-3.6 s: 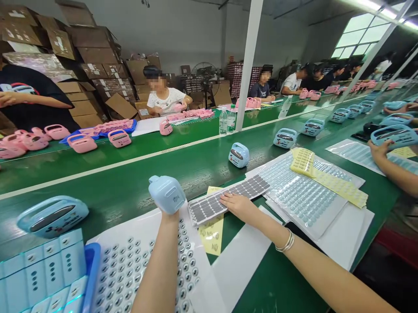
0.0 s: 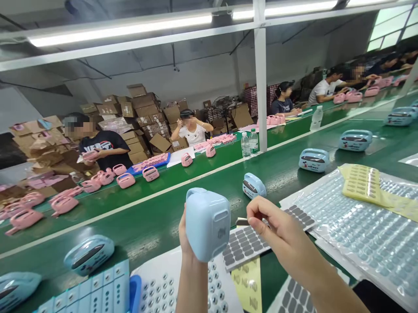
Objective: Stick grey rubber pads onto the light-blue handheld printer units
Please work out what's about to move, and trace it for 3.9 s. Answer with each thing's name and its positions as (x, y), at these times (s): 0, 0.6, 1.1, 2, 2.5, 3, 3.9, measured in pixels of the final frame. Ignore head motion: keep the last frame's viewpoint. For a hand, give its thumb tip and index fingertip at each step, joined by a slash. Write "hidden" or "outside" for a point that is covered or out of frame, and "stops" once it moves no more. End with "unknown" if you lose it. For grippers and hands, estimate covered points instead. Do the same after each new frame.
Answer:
light-blue handheld printer: (207, 223) (218, 229) (219, 229) (206, 223) (201, 224) (198, 224) (198, 226)
grey rubber pad: (242, 222) (245, 228) (246, 228) (219, 209) (215, 206) (211, 206) (217, 210)
grey rubber pad: hidden hidden hidden (253, 232) (231, 252) (228, 251) (225, 246)
left hand: (190, 207)/(199, 207) (196, 205)/(210, 207) (195, 206)/(208, 209) (189, 211)/(197, 206) (180, 216)/(188, 213) (175, 220)/(189, 203) (171, 219)/(186, 208)
right hand: (247, 211)/(251, 226) (251, 215)/(254, 230) (251, 217)/(254, 231) (257, 225)/(261, 227) (237, 238)/(238, 247) (235, 245)/(241, 251) (224, 241)/(232, 248)

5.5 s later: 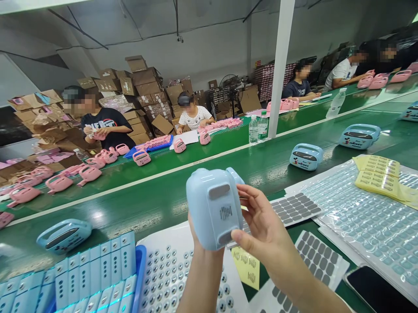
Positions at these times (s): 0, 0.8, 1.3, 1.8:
light-blue handheld printer: (214, 208) (254, 216) (231, 198) (170, 197)
grey rubber pad: (219, 192) (269, 198) hidden hidden
grey rubber pad: (227, 237) (269, 248) hidden hidden
left hand: (192, 205)/(209, 199) (239, 207)/(254, 193) (206, 184)/(216, 183) (174, 198)/(163, 194)
right hand: (228, 229)/(235, 191) (274, 197)/(255, 171) (273, 183)/(266, 165) (315, 190)/(307, 174)

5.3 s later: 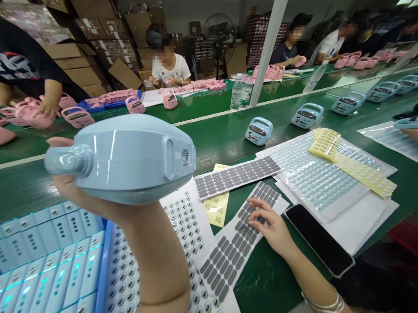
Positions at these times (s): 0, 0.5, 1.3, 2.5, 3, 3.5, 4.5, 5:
light-blue handheld printer: hidden hidden (201, 174) hidden hidden (186, 169) (187, 168) (188, 166)
grey rubber pad: hidden (233, 199) (225, 172) hidden hidden (183, 166) (188, 167) (171, 148)
grey rubber pad: hidden hidden hidden (251, 164) (227, 177) (224, 175) (220, 174) (212, 178)
right hand: (249, 221)/(246, 219) (244, 224)/(236, 202) (231, 156)/(228, 172) (251, 158)/(259, 134) (233, 169)/(237, 173) (232, 158)/(229, 171) (233, 160)/(225, 171) (219, 165)/(219, 154)

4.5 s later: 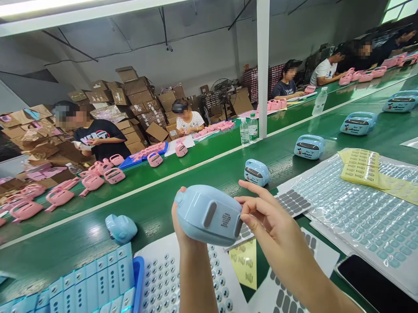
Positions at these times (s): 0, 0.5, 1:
grey rubber pad: (210, 214) (194, 207) hidden
grey rubber pad: (238, 226) (230, 234) hidden
right hand: (247, 212)/(242, 222) (234, 219)/(233, 209) (242, 201)/(237, 183)

